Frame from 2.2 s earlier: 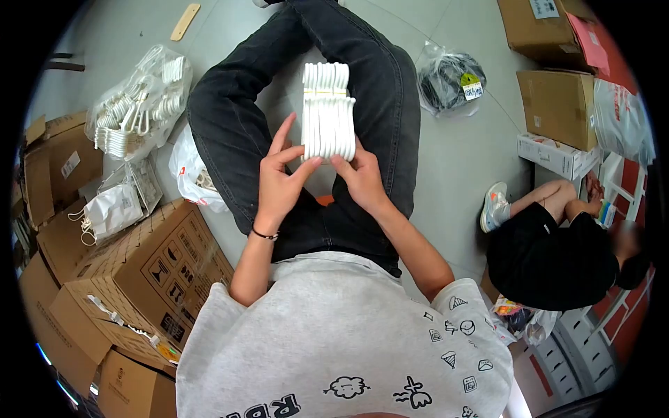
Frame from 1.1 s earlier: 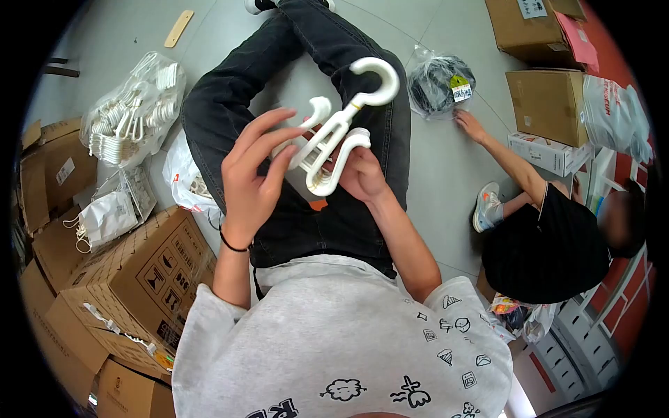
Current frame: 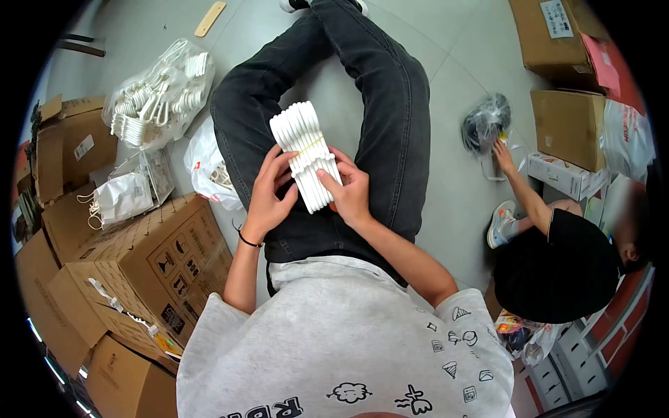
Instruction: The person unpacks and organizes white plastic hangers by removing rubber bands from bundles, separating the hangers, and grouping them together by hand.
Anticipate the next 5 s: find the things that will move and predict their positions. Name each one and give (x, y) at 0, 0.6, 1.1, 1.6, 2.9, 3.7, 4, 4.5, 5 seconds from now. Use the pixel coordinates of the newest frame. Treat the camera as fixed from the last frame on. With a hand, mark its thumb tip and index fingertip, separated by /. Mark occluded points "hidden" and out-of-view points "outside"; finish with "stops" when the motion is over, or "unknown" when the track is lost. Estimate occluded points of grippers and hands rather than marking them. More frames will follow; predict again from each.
banded bundle of white hangers: (306, 157) (328, 168) (335, 163) (340, 162) (365, 142) (347, 123) (347, 125) (368, 121) (358, 123)
left hand: (297, 185)/(297, 155) (287, 176)/(302, 157) (288, 171)/(304, 151) (286, 161)/(308, 149) (299, 154)/(328, 131) (329, 164)/(329, 130) (331, 159)/(332, 133) (370, 171)/(370, 129) (358, 154)/(346, 113)
right hand: (319, 173)/(317, 171) (349, 185)/(341, 157) (364, 182)/(366, 146) (374, 180)/(368, 158) (402, 161)/(393, 133) (398, 110)/(357, 90) (386, 114)/(347, 99) (400, 129)/(370, 117) (373, 123)/(352, 99)

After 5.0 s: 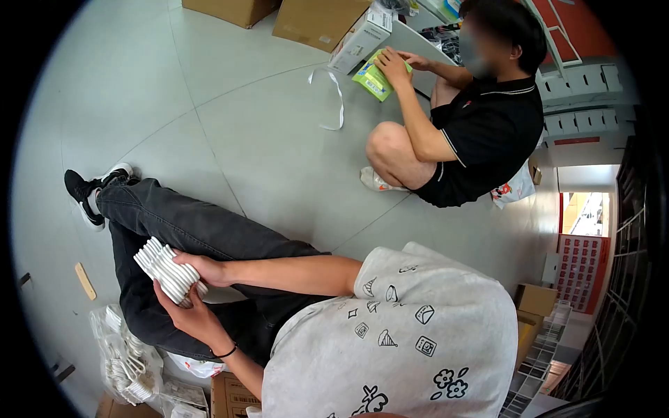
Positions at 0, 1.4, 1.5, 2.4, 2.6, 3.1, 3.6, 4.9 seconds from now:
banded bundle of white hangers: (169, 270) (166, 277) (167, 276) (165, 306) (176, 297) (182, 298) (175, 284) (174, 280)
left hand: (189, 283)/(155, 280) (190, 291)/(153, 292) (190, 291)/(153, 291) (178, 309)/(164, 298) (183, 306)/(160, 298) (186, 304)/(164, 295) (198, 295)/(156, 286) (202, 298)/(173, 290)
right hand: (174, 258)/(157, 259) (173, 280)/(159, 263) (173, 280)/(159, 262) (183, 311)/(164, 270) (193, 320)/(158, 280) (194, 320)/(162, 295) (184, 305)/(162, 277) (179, 299)/(170, 282)

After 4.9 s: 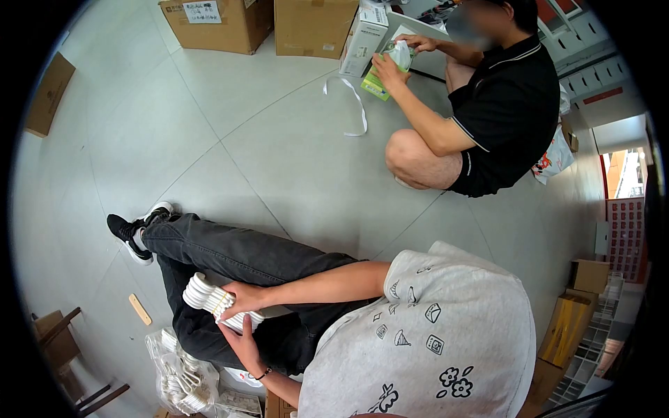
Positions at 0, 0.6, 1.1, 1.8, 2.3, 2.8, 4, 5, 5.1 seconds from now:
banded bundle of white hangers: (219, 303) (221, 321) (219, 318) (215, 331) (218, 398) (238, 389) (191, 332) (193, 349) (193, 351)
left hand: (246, 317)/(219, 311) (218, 340)/(218, 322) (221, 345)/(218, 323) (219, 346)/(209, 334) (222, 409)/(216, 402) (239, 400)/(235, 389) (197, 352)/(188, 322) (206, 351)/(194, 358) (206, 351)/(194, 359)
right hand: (225, 320)/(216, 305) (236, 315)/(205, 283) (296, 129)/(305, 112) (262, 247)/(259, 238) (271, 241)/(269, 239) (260, 224)/(259, 226) (226, 332)/(225, 326) (220, 318)/(219, 310) (219, 316)/(218, 309)

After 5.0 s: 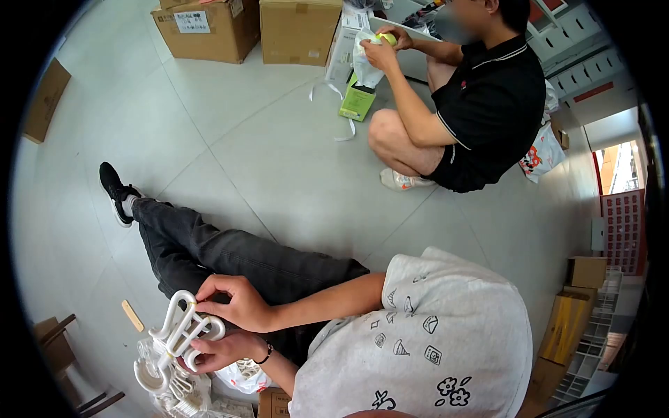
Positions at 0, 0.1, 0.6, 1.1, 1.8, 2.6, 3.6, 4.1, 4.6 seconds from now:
banded bundle of white hangers: (176, 341) (176, 343) (176, 340) (186, 313) (199, 309) (192, 316) (187, 319) (196, 380) (217, 408)
left hand: (188, 343)/(177, 352) (188, 343)/(177, 353) (189, 337)/(177, 352) (180, 338)/(175, 313) (185, 343)/(180, 317) (190, 338)/(187, 311) (183, 343)/(180, 319) (194, 401)/(190, 393) outside/(211, 417)
right hand: (202, 309)/(201, 302) (200, 307)/(200, 300) (204, 310)/(204, 307) (206, 297)/(197, 293) (214, 306)/(202, 306) (213, 307)/(206, 296) (201, 332)/(173, 300) (218, 266)/(210, 266) (215, 271)/(209, 275)

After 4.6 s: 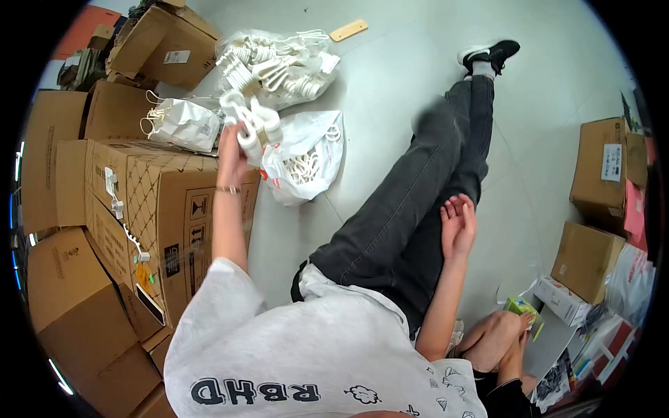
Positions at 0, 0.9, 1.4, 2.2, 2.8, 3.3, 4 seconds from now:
banded bundle of white hangers: (249, 123) (243, 44) stops
white plastic hanger: hidden hidden hidden (328, 151) (392, 162) (440, 167) (443, 195)
white plastic hanger: hidden hidden hidden (415, 141) (483, 202) (477, 204) (448, 203)
left hand: (240, 122)/(243, 119) (294, 173)/(294, 169) (290, 167)/(291, 164) (236, 124)/(243, 122) (332, 135)/(334, 136) (380, 152)/(392, 150) (425, 244)/(445, 240)
right hand: (468, 205)/(462, 195) (454, 203)/(447, 193) (452, 198)/(445, 188) (386, 196)/(392, 171) (492, 230)/(487, 187) (485, 207)/(468, 200) (460, 199)/(438, 206)

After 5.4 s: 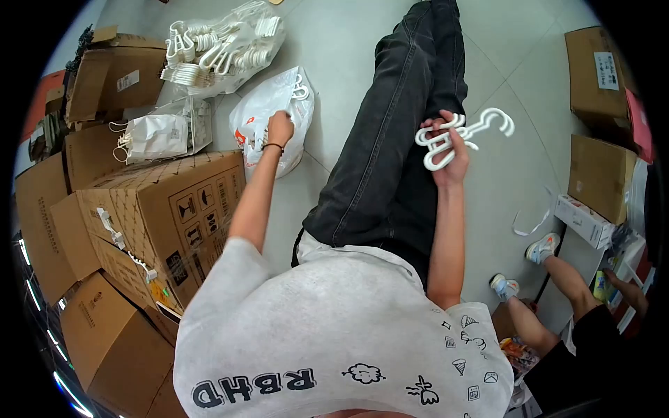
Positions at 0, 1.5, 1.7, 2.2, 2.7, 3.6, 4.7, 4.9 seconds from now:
white plastic hanger: (456, 137) (444, 133) (445, 134) (433, 140) (439, 147) (449, 158) (450, 147) (448, 149)
white plastic hanger: (460, 139) (448, 134) (450, 135) (438, 143) (443, 152) (452, 163) (452, 152) (451, 153)
small bunch of white hangers: hidden (245, 144) (240, 150) (342, 122) (397, 137) (396, 114) (445, 140) (443, 142)
left hand: (290, 117)/(288, 116) (231, 147)/(228, 132) (221, 149)/(221, 132) (303, 118)/(306, 95) (374, 127)/(380, 109) (370, 118)/(362, 89) (421, 178)/(438, 161) (412, 189)/(427, 171)
right hand: (452, 130)/(442, 114) (434, 128)/(428, 119) (434, 128)/(428, 119) (428, 142)/(400, 114) (433, 156)/(407, 122) (416, 162)/(425, 135) (457, 153)/(416, 111) (443, 153)/(411, 123)

